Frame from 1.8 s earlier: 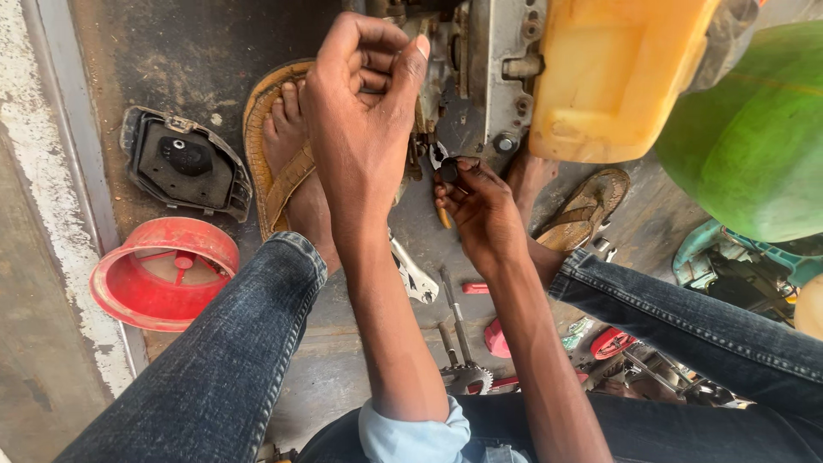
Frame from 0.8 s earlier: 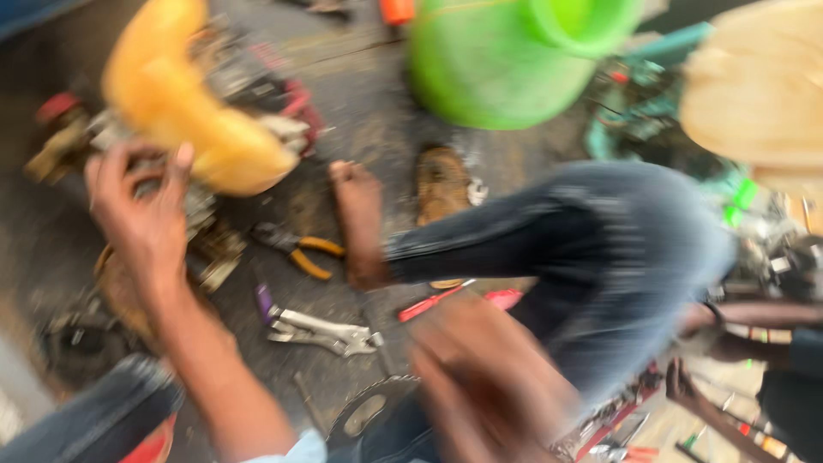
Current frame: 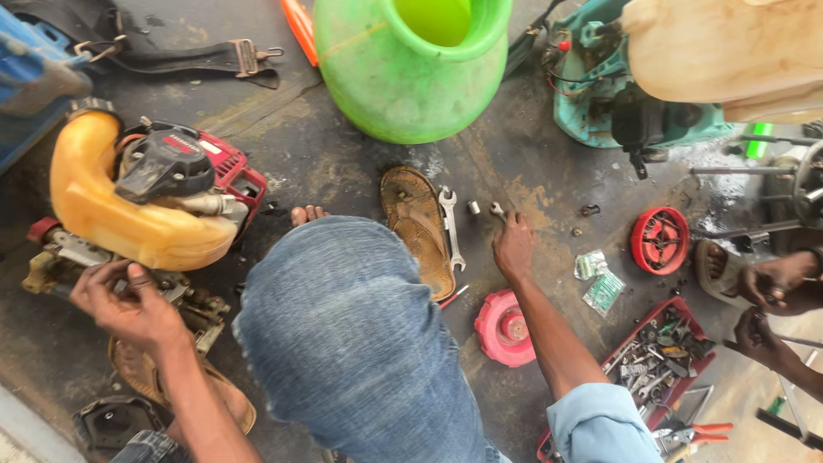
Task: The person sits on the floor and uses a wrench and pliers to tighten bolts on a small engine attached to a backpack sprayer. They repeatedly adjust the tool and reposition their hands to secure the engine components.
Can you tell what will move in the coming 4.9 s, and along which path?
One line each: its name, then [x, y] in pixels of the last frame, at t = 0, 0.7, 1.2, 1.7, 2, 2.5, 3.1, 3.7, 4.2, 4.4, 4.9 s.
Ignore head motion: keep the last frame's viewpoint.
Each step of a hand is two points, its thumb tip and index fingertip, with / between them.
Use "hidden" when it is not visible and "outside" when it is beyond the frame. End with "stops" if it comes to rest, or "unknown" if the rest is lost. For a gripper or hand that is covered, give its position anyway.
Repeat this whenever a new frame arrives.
small silver wrench: [500, 213] hidden hidden hidden [223, 251] [244, 266] [197, 276] [199, 281] [194, 283] [194, 283] [192, 292]
left hand: [136, 266]/[130, 266] [153, 267]/[134, 262] [190, 266]/[160, 269] [185, 255]/[161, 259] [185, 251]/[162, 259] [189, 252]/[167, 254] [178, 270]/[97, 261] [176, 276]/[71, 229] [174, 275]/[74, 229] stops
right hand: [500, 224]/[508, 202] [492, 255]/[497, 240] [484, 246]/[485, 227] [562, 97]/outside [276, 259]/[262, 240] [252, 274]/[259, 267] [209, 276]/[211, 268] [199, 281]/[200, 275] [197, 288]/[201, 284] [196, 288]/[202, 288] [192, 301]/[196, 291]

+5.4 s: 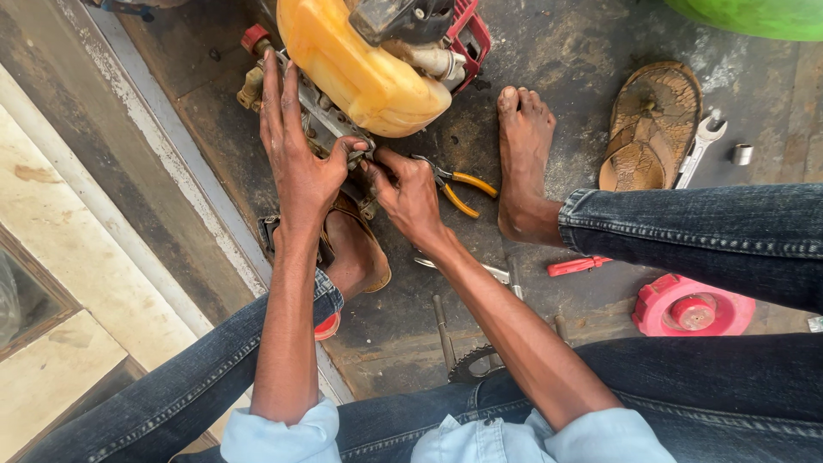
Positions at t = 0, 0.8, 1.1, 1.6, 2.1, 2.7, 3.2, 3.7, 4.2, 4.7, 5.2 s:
small silver wrench: [366, 158] hidden hidden [362, 155] [333, 150] [355, 150] [398, 161] [374, 179] [380, 173] [306, 155] hidden
silver locking pliers: [481, 271] [481, 271] [481, 271] [481, 271] [481, 271] [449, 277] [458, 282] [468, 259] [435, 234] [276, 191] [248, 184]
small engine with yellow fuel tank: [361, 75] [353, 83] [353, 87] [335, 101] stops
left hand: [365, 136]/[294, 65] [374, 186]/[354, 157] [360, 176]/[353, 158] [359, 169]/[348, 160] [322, 158]/[320, 142] [349, 156]/[351, 149] [387, 175]/[402, 170] [404, 193]/[395, 180] [397, 184]/[411, 167] [355, 164]/[293, 110] [306, 160]/[232, 132]
right hand: [370, 165]/[370, 165] [360, 154]/[371, 158] [353, 154]/[376, 159] [392, 180]/[404, 170] [442, 265]/[426, 216] [440, 264]/[426, 213] [431, 253]/[433, 213] [446, 220]/[454, 182] [444, 207]/[423, 186] [281, 207]/[178, 161] [281, 184]/[195, 187]

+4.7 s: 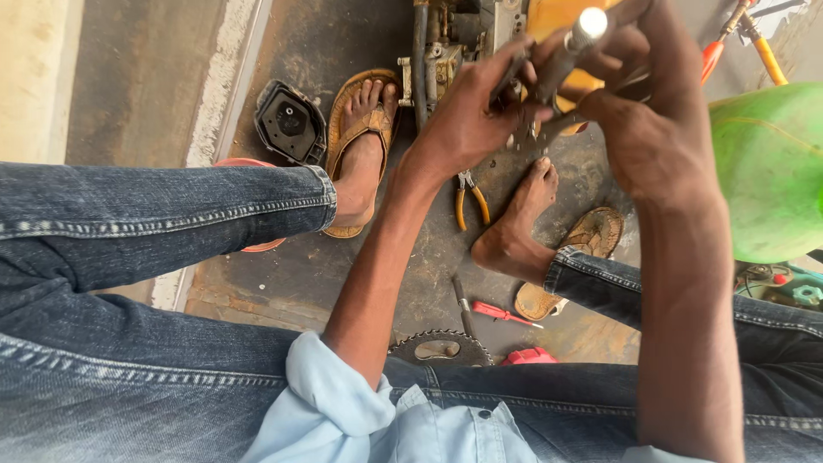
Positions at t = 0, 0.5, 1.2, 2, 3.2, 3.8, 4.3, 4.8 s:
silver locking pliers: [559, 85] [552, 58] [547, 69] [527, 81] [546, 87] [554, 92] [553, 93] [560, 91]
left hand: [550, 119]/[541, 45] [540, 85]/[523, 12] [537, 99]/[524, 36] [488, 93]/[482, 64] [497, 96]/[499, 50] [503, 110]/[511, 68] [511, 109]/[514, 68] [523, 109]/[533, 81]
right hand: [573, 98]/outside [573, 84]/[561, 23] [568, 76]/[526, 32] [595, 88]/[565, 55] [609, 91]/[577, 81] [591, 105]/[564, 91] [579, 100]/[554, 85] [585, 103]/[536, 89]

